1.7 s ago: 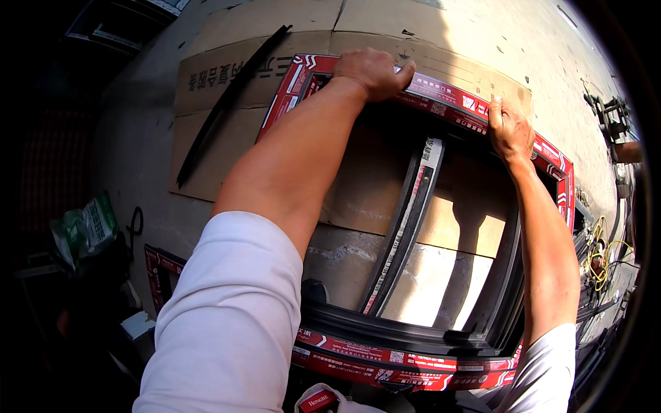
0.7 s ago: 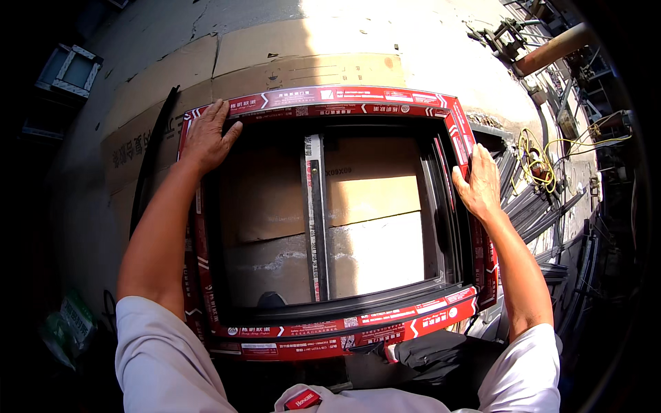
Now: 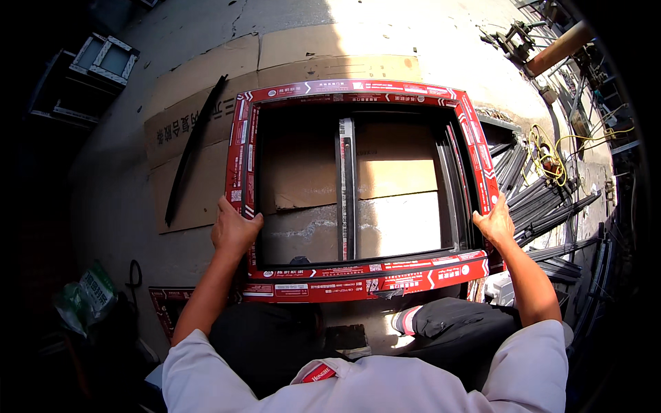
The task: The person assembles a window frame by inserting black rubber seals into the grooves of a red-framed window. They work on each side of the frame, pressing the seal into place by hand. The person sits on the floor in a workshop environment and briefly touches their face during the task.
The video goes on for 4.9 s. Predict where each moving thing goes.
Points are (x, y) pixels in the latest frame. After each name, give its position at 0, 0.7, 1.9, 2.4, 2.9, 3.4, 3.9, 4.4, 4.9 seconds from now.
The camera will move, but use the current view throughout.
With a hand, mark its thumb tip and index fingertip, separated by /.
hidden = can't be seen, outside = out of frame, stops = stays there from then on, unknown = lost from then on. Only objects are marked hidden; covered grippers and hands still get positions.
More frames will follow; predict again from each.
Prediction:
red-taped rectangular window sash: (356, 186) (321, 205) (201, 391) (209, 388) (214, 378) (213, 376) (225, 350) (204, 360) (204, 360)
left hand: (258, 216)/(225, 200) (244, 224)/(211, 217) (239, 384)/(229, 392) (267, 406)/(261, 412) (272, 405)/outside (270, 412)/outside (272, 407)/(267, 412) (241, 358)/(228, 356) (251, 296)/(245, 288)
right hand: (477, 214)/(501, 193) (486, 193)/(502, 166) (230, 241)/(209, 218) (221, 287)/(195, 270) (220, 290)/(199, 280) (229, 295)/(207, 286) (245, 305)/(226, 289) (235, 291)/(228, 280) (381, 280)/(380, 266)

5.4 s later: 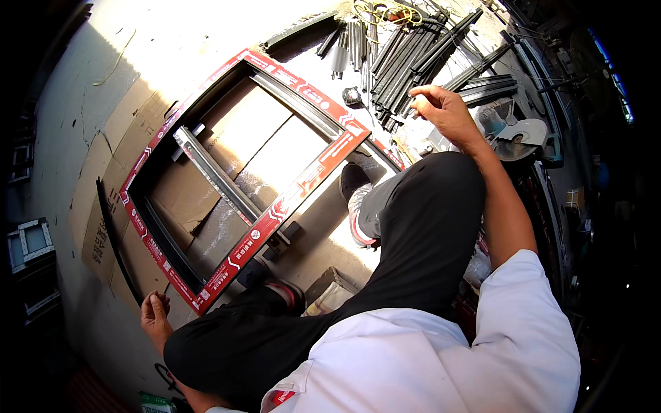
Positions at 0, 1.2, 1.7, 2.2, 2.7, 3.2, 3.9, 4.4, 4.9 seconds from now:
black seal strip with red tape: (382, 155) (350, 136) (377, 124) (316, 110) (276, 147) (234, 146) (262, 125) (285, 114) (288, 113)
left hand: (153, 297)/(156, 292) (206, 240)/(199, 235) (209, 235)/(200, 225) (222, 202)/(208, 174) (246, 195)/(233, 187) (229, 176)/(240, 198) (269, 122)/(280, 130) (291, 108)/(302, 120) (293, 107)/(300, 117)
right hand: (416, 101)/(410, 96) (383, 173)/(391, 165) (396, 162)/(399, 164) (387, 119)/(397, 113) (324, 119)/(327, 100) (339, 117)/(336, 100) (372, 90)/(368, 89) (360, 107)/(361, 105) (343, 121)/(345, 121)

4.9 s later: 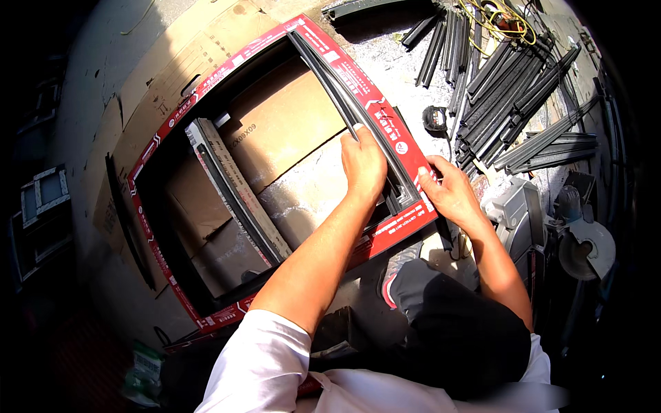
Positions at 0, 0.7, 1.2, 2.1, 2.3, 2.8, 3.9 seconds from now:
black seal strip with red tape: (349, 119) (354, 117) (353, 116) (349, 104) (347, 102) (346, 103) (353, 119)
left hand: (357, 123)/(364, 135) (358, 113)/(363, 129) (354, 104)/(358, 125) (346, 91)/(346, 111) (348, 89)/(344, 108) (356, 73)/(331, 96) (344, 70)/(327, 90)
right hand: (421, 170)/(423, 163) (419, 170)/(419, 165) (417, 171)/(420, 164) (404, 191)/(421, 169) (405, 190)/(420, 169) (405, 190)/(419, 171) (401, 188)/(422, 178)

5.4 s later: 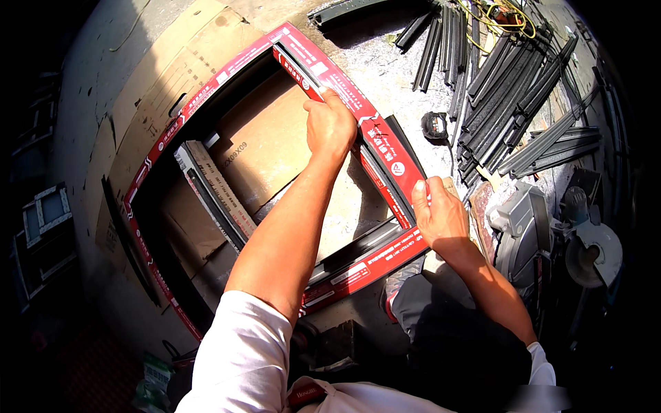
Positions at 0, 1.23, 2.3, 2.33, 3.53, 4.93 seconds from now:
black seal strip with red tape: (349, 129) (351, 135) (336, 151) (332, 154) (346, 135) (362, 144)
left hand: (325, 85)/(317, 109) (326, 88)/(345, 108) (369, 183)/(366, 175) (365, 184)/(362, 176) (370, 153)/(370, 154) (373, 146)/(358, 138)

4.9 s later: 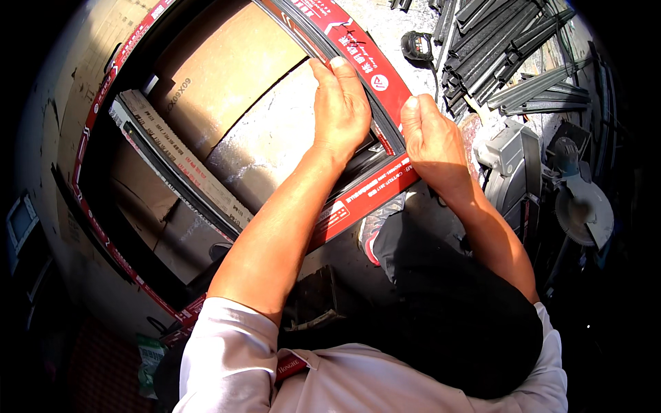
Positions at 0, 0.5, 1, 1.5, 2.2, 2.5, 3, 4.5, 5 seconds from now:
black seal strip with red tape: (330, 60) (327, 54) (316, 40) (310, 39) (312, 43) (312, 44) (310, 43) (314, 58) (325, 62)
left hand: (345, 59)/(325, 54) (344, 53)/(316, 52) (326, 28)/(316, 34) outside/(270, 18) outside/(247, 2) outside/(255, 1) outside (325, 21)/(323, 50) (393, 110)/(386, 127)
right hand: (406, 102)/(414, 116) (399, 111)/(412, 117) (383, 132)/(413, 118) (386, 132)/(412, 119) (387, 135)/(408, 125) (386, 135)/(408, 126) (385, 137)/(408, 125) (411, 116)/(409, 130) (398, 122)/(406, 126)

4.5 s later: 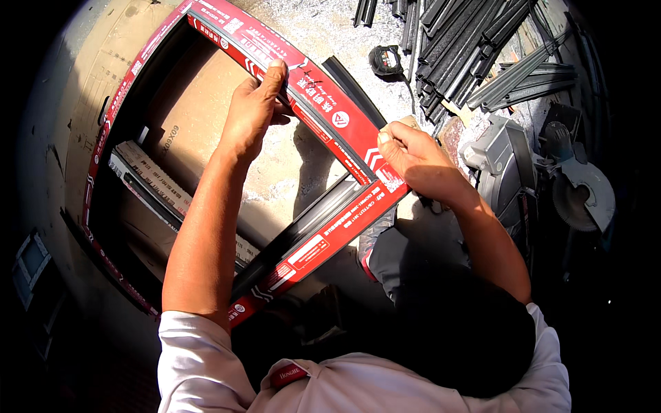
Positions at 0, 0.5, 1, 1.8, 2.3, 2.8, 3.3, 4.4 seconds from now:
black seal strip with red tape: (284, 93) (289, 100) (285, 95) (274, 73) stops
black seal strip with red tape: (370, 108) (370, 108) (370, 108) (371, 115) (394, 118) (432, 78) outside (159, 250)
left hand: (282, 60)/(289, 86) (359, 136)/(358, 152) (359, 139)/(353, 146) (355, 122)/(347, 140) (297, 219)/(277, 208) (280, 292)/(258, 267) (162, 344)/(143, 318) (153, 288)/(165, 281)
right hand: (379, 138)/(381, 150) (367, 146)/(379, 147) (381, 130)/(384, 142) (404, 172)/(408, 166) (422, 169)/(427, 153) (459, 157)/(466, 138) (461, 93)/(468, 71) (169, 272)/(183, 268)

